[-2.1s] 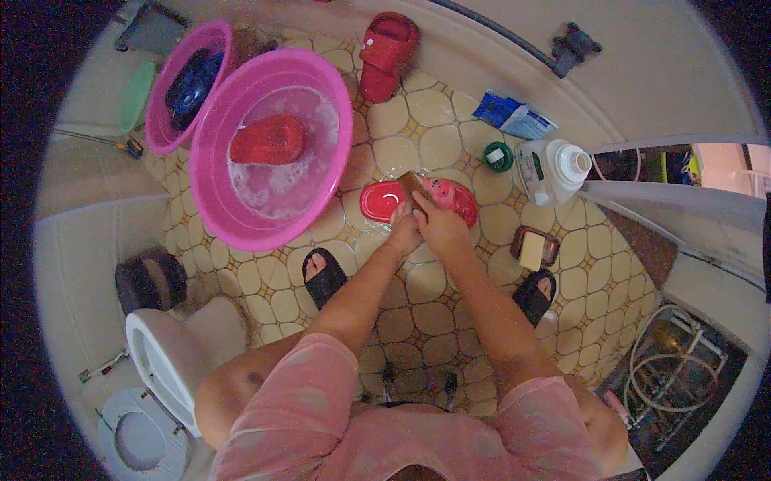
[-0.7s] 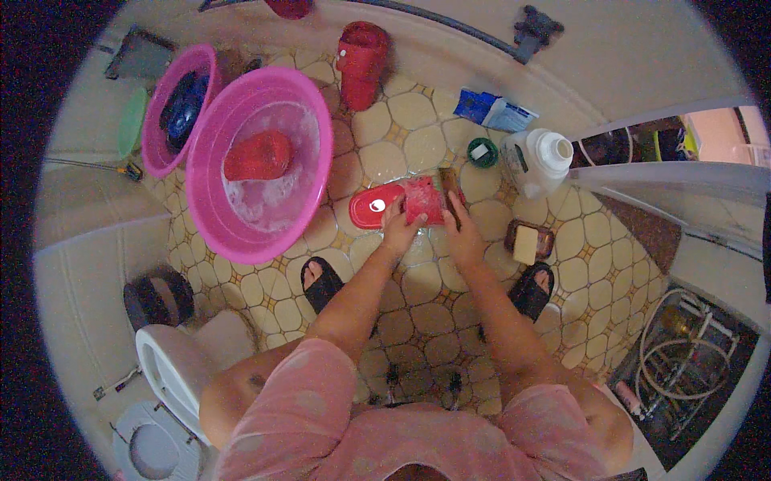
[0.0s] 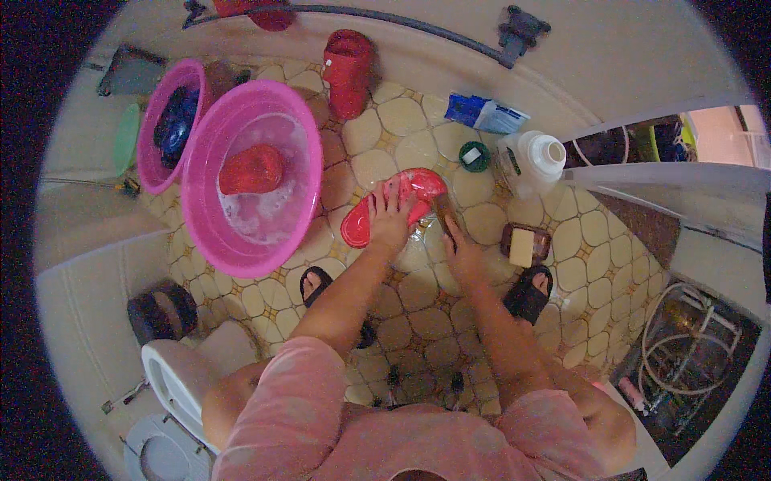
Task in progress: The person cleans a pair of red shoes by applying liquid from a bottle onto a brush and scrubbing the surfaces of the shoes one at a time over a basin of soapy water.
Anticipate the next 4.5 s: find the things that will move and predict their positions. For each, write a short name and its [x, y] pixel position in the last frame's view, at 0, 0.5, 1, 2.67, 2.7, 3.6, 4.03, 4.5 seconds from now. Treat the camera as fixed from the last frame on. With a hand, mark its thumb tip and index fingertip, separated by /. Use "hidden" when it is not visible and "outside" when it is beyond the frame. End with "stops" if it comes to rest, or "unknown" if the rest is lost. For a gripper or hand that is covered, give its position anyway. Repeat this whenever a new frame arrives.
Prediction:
red slide slipper: [393, 206] [392, 206] [393, 206] [400, 203] [398, 202] [403, 187] stops
wooden scrub brush: [447, 221] [446, 214] [453, 209] [459, 217] [457, 217] [462, 219] [435, 203] [439, 187]
left hand: [415, 224]/[415, 191] [416, 222]/[417, 194] [417, 224]/[418, 193] [427, 205]/[417, 174] [421, 199]/[408, 170] [400, 191]/[354, 172] [409, 214]/[379, 172] [410, 214]/[378, 175]
right hand: [444, 233]/[448, 211] [444, 224]/[445, 201] [450, 223]/[454, 201] [454, 233]/[459, 213] [452, 234]/[457, 214] [458, 234]/[464, 215] [439, 220]/[437, 198] [436, 206]/[434, 189]

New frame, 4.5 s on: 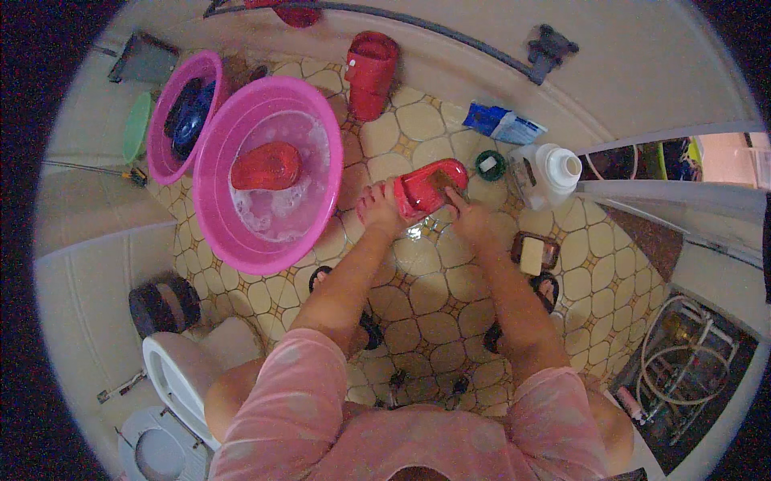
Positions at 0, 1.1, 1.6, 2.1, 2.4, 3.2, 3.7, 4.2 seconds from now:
wooden scrub brush: [449, 192] [460, 180] [435, 180] [423, 187] [427, 184] [458, 180] [458, 181] [453, 188]
right hand: [446, 211]/[445, 195] [448, 197]/[453, 178] [435, 190]/[439, 172] [427, 196]/[429, 179] [432, 194]/[437, 177] [455, 199]/[461, 178] [453, 198]/[462, 177] [449, 206]/[457, 186]

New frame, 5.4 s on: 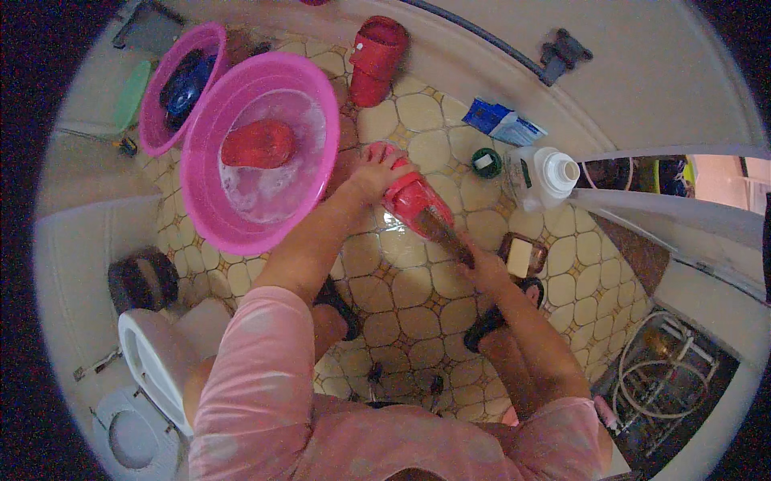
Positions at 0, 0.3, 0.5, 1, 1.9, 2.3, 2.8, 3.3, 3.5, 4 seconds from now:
red slide slipper: [410, 192] [407, 191] [409, 189] [406, 191] [408, 192] [403, 188] [410, 187] [409, 189] [410, 189] [393, 186]
wooden scrub brush: [447, 237] [450, 237] [422, 212] [427, 213] [445, 217] [404, 203] [409, 202] [451, 235] [469, 217] [435, 237]
left hand: [390, 184]/[412, 168] [386, 196]/[408, 164] [387, 194]/[407, 162] [382, 196]/[404, 164] [384, 195]/[403, 162] [381, 199]/[404, 161] [388, 188]/[407, 159] [385, 196]/[401, 159] [390, 203]/[383, 162] [410, 191]/[398, 187]
right hand: [461, 272]/[463, 235] [465, 264]/[458, 239] [430, 233]/[422, 210] [442, 239]/[439, 217] [457, 240]/[453, 219] [410, 216]/[407, 200] [411, 212]/[410, 194] [466, 261]/[464, 237] [473, 247]/[479, 223] [441, 263]/[453, 247]

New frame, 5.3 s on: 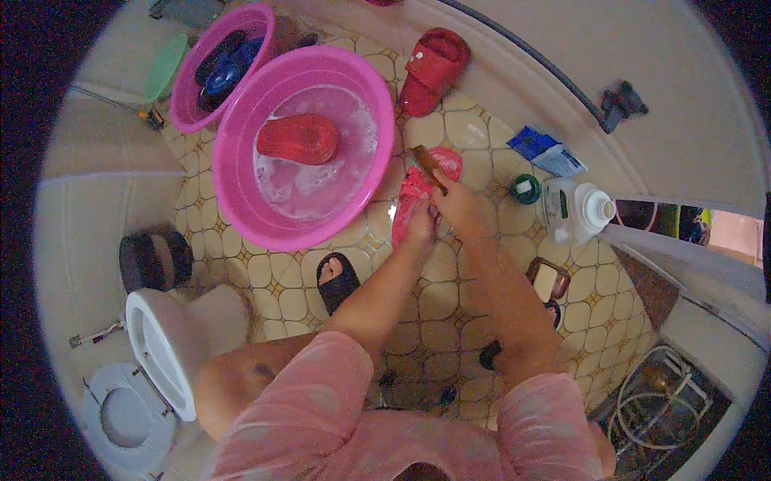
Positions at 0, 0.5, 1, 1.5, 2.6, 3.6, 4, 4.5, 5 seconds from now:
red slide slipper: [420, 195] [417, 195] [429, 191] [417, 192] [423, 211] [422, 213] [420, 213] [430, 204] [429, 205]
wooden scrub brush: [430, 170] [441, 175] [448, 247] [450, 183] [464, 227] [475, 198] [469, 193] [483, 236] [477, 253]
left hand: [425, 193]/[440, 190] [420, 194]/[430, 193] [429, 177]/[430, 179] [419, 178]/[422, 178] [437, 226]/[416, 180] [438, 233]/[423, 186] [433, 232]/[423, 186] [438, 223]/[467, 201] [451, 201]/[442, 200]
right hand: [440, 197]/[444, 177] [444, 204]/[449, 181] [443, 273]/[455, 251] [448, 209]/[461, 189] [458, 243]/[474, 227] [470, 214]/[474, 195] [475, 204]/[480, 193] [481, 248]/[488, 236] [474, 265]/[483, 250]

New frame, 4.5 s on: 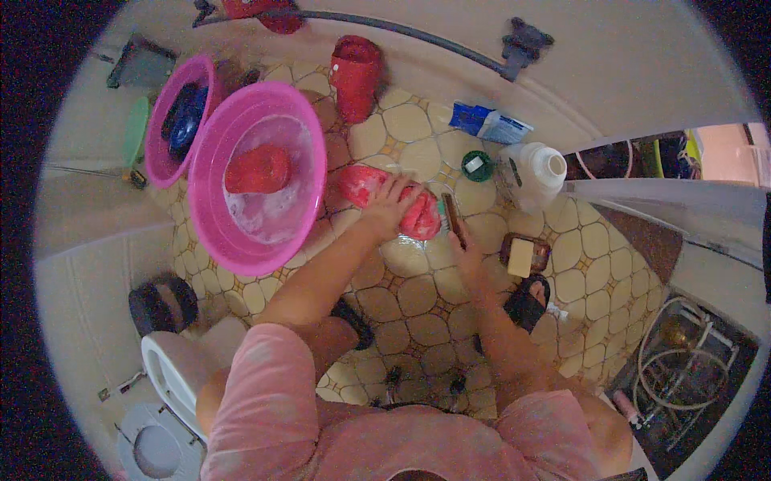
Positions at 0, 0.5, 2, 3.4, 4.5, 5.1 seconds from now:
red slide slipper: [390, 202] [393, 203] [389, 206] [403, 225] [404, 227] [397, 190]
wooden scrub brush: [453, 221] [449, 240] [382, 166] [467, 219] [469, 211] [459, 232]
left hand: [404, 218]/[425, 191] [412, 195]/[406, 195] [404, 211]/[406, 202] [412, 243]/[417, 229] [427, 241]/[434, 225] [409, 232]/[415, 217]
right hand: [452, 235]/[460, 221] [448, 253]/[456, 236] [379, 172]/[385, 157] [467, 234]/[472, 222] [468, 228]/[474, 213] [457, 246]/[471, 232]

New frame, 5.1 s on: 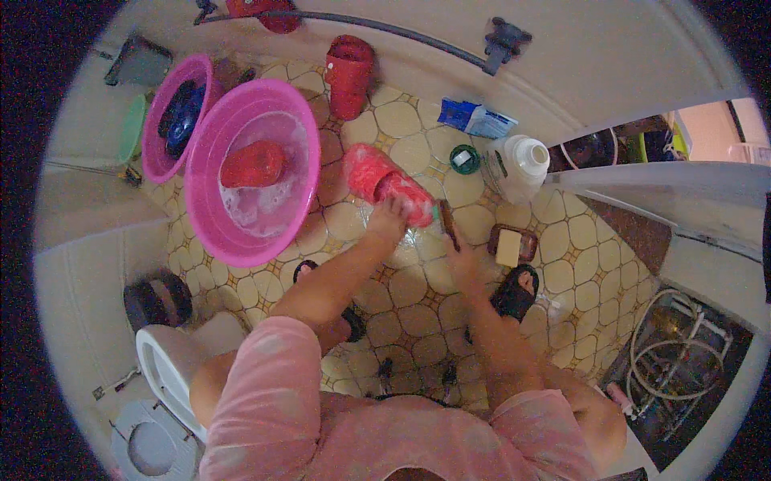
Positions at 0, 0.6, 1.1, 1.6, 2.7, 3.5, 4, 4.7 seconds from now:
red slide slipper: [388, 185] [388, 185] [385, 185] [387, 184] [382, 185] [384, 189] [403, 168] [295, 195]
wooden scrub brush: [448, 225] [422, 185] [442, 218] [436, 218] [423, 224] [456, 232] [444, 146] [376, 163]
left hand: [400, 226]/[405, 211] [399, 227]/[406, 213] [401, 230]/[409, 214] [403, 225]/[411, 208] [406, 228]/[410, 216] [388, 186]/[368, 153] [384, 156]/[366, 123] [284, 193]/[260, 178]
right hand: [447, 239]/[460, 225] [421, 194]/[427, 185] [439, 230]/[447, 216] [434, 232]/[446, 213] [432, 242]/[436, 217] [475, 266]/[485, 226] [459, 188]/[464, 129] [392, 198]/[395, 144]

